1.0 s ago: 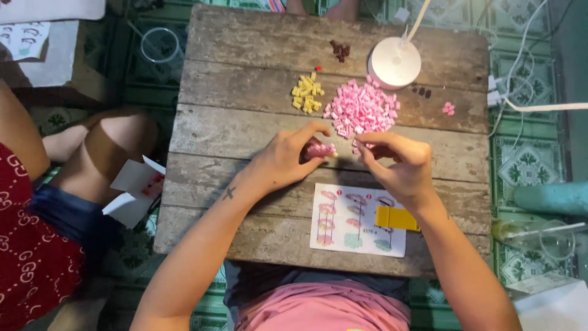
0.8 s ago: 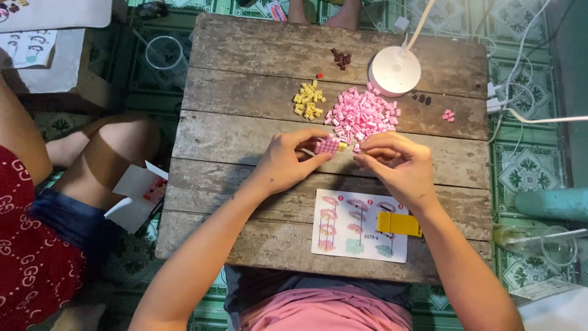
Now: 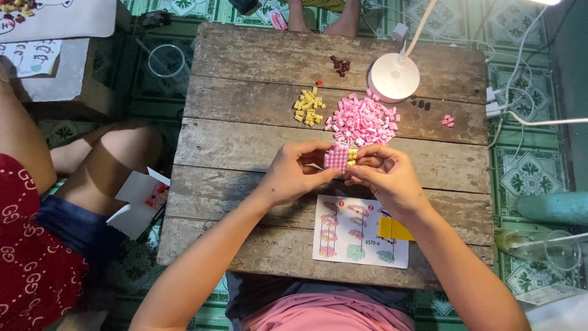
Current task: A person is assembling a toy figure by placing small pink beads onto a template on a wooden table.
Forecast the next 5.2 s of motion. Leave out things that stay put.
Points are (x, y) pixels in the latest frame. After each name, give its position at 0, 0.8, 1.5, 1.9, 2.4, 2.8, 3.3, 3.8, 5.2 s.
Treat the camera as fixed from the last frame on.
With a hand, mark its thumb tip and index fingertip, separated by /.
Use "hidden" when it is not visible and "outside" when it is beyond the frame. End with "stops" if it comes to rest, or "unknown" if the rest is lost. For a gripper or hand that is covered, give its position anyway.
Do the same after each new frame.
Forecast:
pink and yellow block figure: (339, 158) (339, 162) (336, 162) (336, 162) (337, 165) (284, 119) hidden hidden (261, 110)
left hand: (334, 173)/(333, 146) (335, 174)/(335, 149) (337, 178)/(337, 153) (338, 179)/(338, 157) (340, 176)/(337, 153) (287, 131)/(289, 113) (285, 141)/(274, 103) (288, 144)/(274, 105) (330, 144)/(332, 148)
right hand: (348, 171)/(354, 155) (346, 173)/(353, 163) (339, 173)/(360, 168) (341, 174)/(362, 168) (345, 175)/(366, 168) (362, 157)/(377, 147) (374, 149)/(377, 145) (390, 140)/(390, 135) (392, 139)/(391, 133)

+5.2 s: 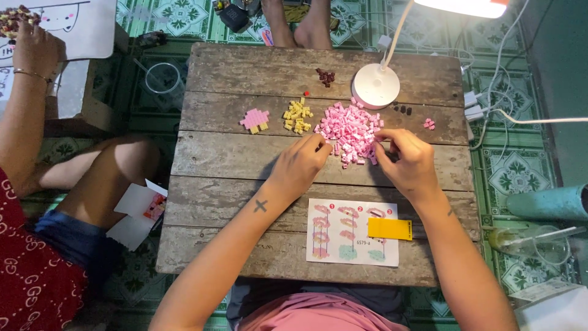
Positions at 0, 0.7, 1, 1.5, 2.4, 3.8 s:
small bunch of yellow blocks: (298, 123) (298, 123) (298, 123) (298, 123) (293, 120) (293, 158)
left hand: (321, 150)/(323, 153) (330, 151)/(328, 154) (327, 158)/(333, 153) (331, 163)/(335, 158) (278, 139)/(280, 133) (289, 155)/(292, 150)
right hand: (378, 143)/(376, 136) (367, 149)/(364, 147) (351, 174)/(345, 169) (363, 157)/(361, 151) (301, 129)/(300, 125) (310, 177)/(307, 166)

